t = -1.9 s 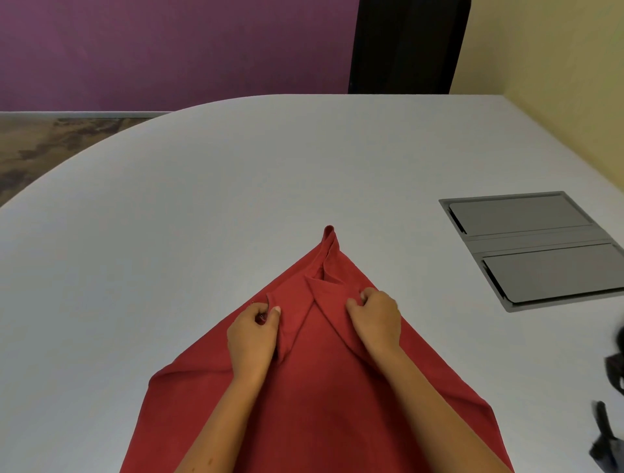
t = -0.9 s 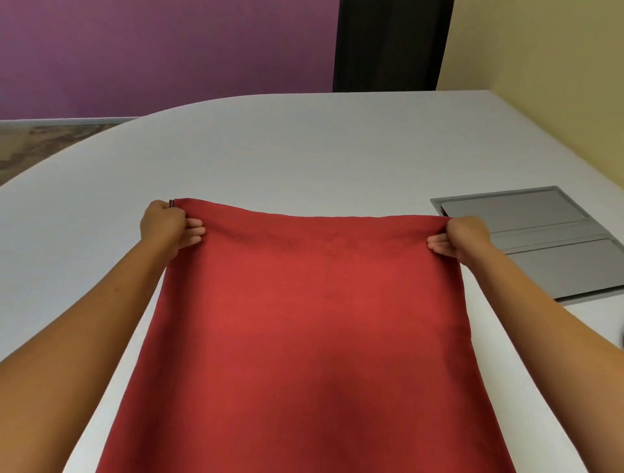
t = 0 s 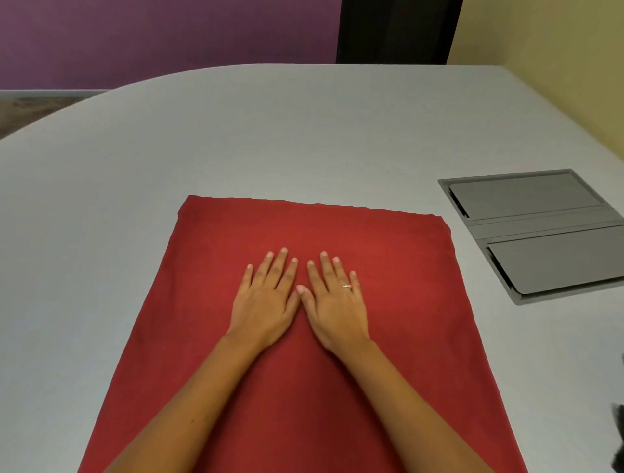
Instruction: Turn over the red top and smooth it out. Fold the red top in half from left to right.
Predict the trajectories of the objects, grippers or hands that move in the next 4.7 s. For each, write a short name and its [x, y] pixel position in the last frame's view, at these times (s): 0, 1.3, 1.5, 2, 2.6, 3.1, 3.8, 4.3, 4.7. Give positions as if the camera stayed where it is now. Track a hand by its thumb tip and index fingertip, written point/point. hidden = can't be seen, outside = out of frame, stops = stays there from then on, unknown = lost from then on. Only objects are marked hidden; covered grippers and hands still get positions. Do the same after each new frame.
red polo shirt: [307, 390] outside outside outside outside outside outside outside outside
left hand: [291, 287]/[286, 256] outside outside outside outside outside outside outside outside
right hand: [307, 285]/[319, 261] outside/[471, 461] outside outside outside outside outside outside outside

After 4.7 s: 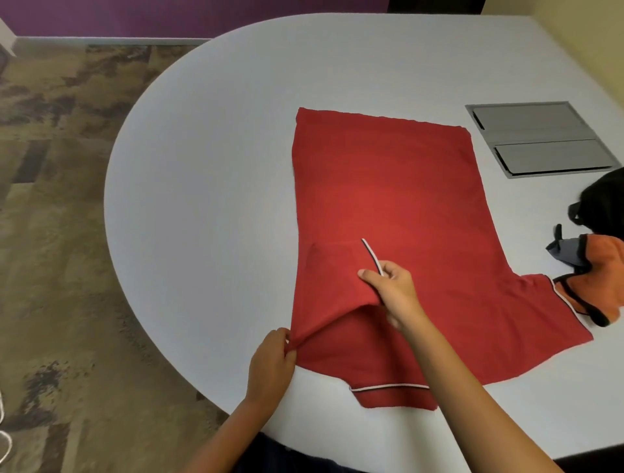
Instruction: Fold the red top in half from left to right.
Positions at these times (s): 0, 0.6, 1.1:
red polo shirt: [400, 258] [415, 260] [413, 262]
left hand: [290, 344]/[294, 339] [318, 373]/[327, 368] [332, 311]/[312, 326]
right hand: [358, 274]/[361, 271] [415, 295]/[419, 288] [414, 293]/[420, 276]

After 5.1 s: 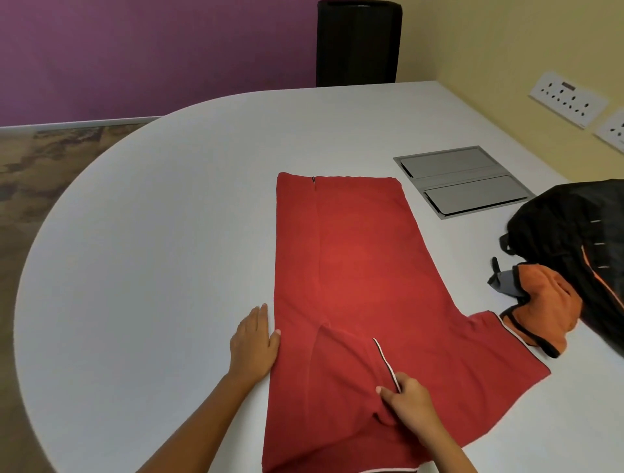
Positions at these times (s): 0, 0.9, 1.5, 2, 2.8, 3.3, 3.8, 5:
red polo shirt: [359, 322] [365, 328] [357, 323] [357, 319] [355, 315] [371, 322] [380, 327] [352, 313]
left hand: [277, 330]/[261, 310] [278, 401]/[276, 392] [338, 374]/[332, 342] [342, 386]/[338, 350] [343, 384]/[338, 356] [380, 426]/[373, 398] [386, 353]/[381, 354] [319, 354]/[329, 335]
right hand: [376, 391]/[387, 397] [379, 388]/[392, 379] [315, 260]/[321, 273] [324, 255]/[325, 255] [463, 361]/[491, 357] [506, 365]/[507, 369] [441, 372]/[440, 392] [446, 447]/[434, 445]

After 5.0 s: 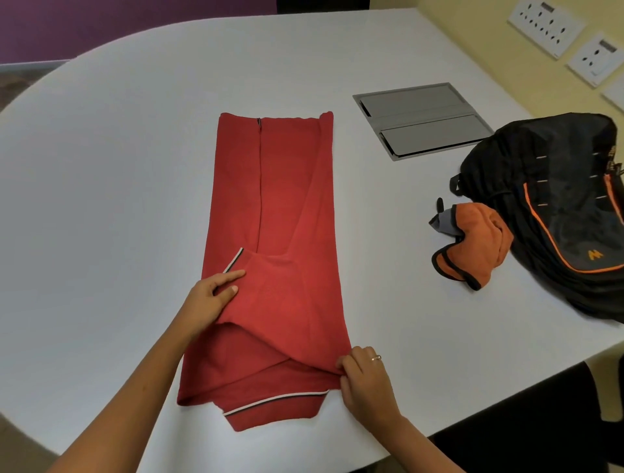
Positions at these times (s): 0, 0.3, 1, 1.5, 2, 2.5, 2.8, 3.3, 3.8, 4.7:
red polo shirt: [271, 249] [270, 249] [274, 252] [276, 238] [275, 228] [275, 221] [271, 210] [268, 215] [268, 220] [263, 247]
left hand: [236, 287]/[246, 270] [229, 295]/[238, 281] [262, 224]/[268, 217] [308, 184]/[307, 186] [317, 177]/[312, 177] [315, 175]/[313, 173] [290, 169]/[289, 169] [273, 188]/[272, 185] [278, 188]/[263, 176] [251, 276]/[252, 265]
right hand: [352, 367]/[343, 366] [344, 371]/[337, 372] [328, 218]/[326, 225] [316, 143]/[326, 141] [330, 126]/[332, 120] [329, 122]/[330, 126] [301, 103]/[304, 108] [277, 116]/[281, 116] [284, 143]/[286, 135] [300, 298]/[310, 269]

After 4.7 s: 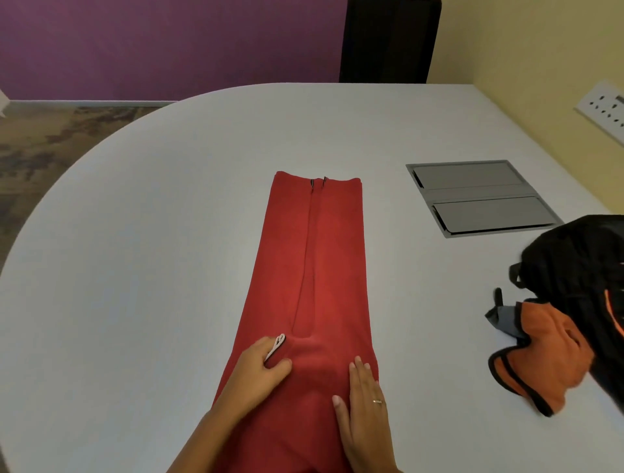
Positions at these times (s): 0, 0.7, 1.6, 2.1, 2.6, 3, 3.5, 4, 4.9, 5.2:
red polo shirt: [305, 327] [302, 339] [303, 343] [301, 337] [301, 332] [303, 334] [300, 333] [302, 335] stops
left hand: [289, 361]/[292, 347] [251, 413]/[232, 379] [259, 406]/[272, 365] [272, 424]/[270, 403] [212, 431]/[221, 393] [209, 435]/[219, 402] [305, 408]/[295, 395] [322, 447]/[335, 431] [256, 442]/[258, 457] [265, 440]/[251, 443]
right hand: [338, 393]/[352, 358] [365, 456]/[382, 431] [310, 461]/[307, 409] [328, 435]/[341, 435] [375, 446]/[378, 457] [381, 456]/[386, 460] [319, 394]/[339, 384] [398, 402]/[396, 399] [400, 417]/[423, 394] [400, 411]/[429, 395]

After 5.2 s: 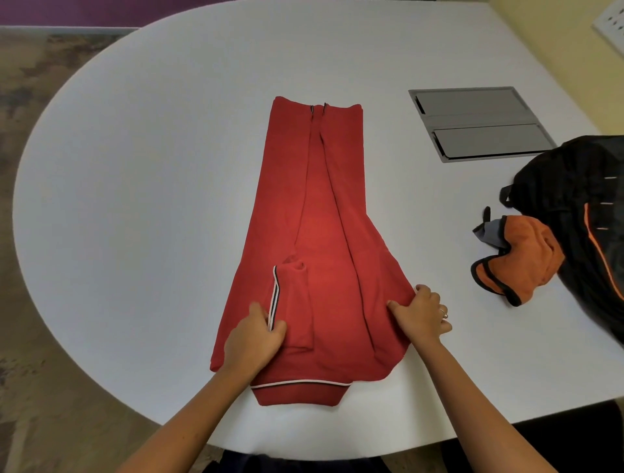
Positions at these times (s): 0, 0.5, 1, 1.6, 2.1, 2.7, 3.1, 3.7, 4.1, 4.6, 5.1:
red polo shirt: [307, 244] [307, 244] [305, 241] [305, 240] [306, 247] [306, 251] [307, 249] [309, 231] [311, 220] [313, 215] [312, 222]
left hand: [276, 319]/[264, 322] [310, 315]/[309, 293] [295, 287]/[288, 302] [241, 310]/[238, 295] [238, 327]/[246, 319] [295, 232]/[288, 236] [305, 225]/[297, 235] [294, 202]/[290, 188] [292, 200]/[290, 186] [289, 180]/[281, 170] [282, 121]/[272, 126]
right hand: [391, 303]/[417, 292] [375, 298]/[373, 288] [282, 327]/[283, 318] [360, 327]/[373, 320] [361, 357]/[364, 346] [340, 263]/[338, 257] [334, 257]/[330, 252] [316, 156]/[317, 152] [304, 127]/[301, 121] [315, 123]/[313, 104] [354, 124]/[363, 132]

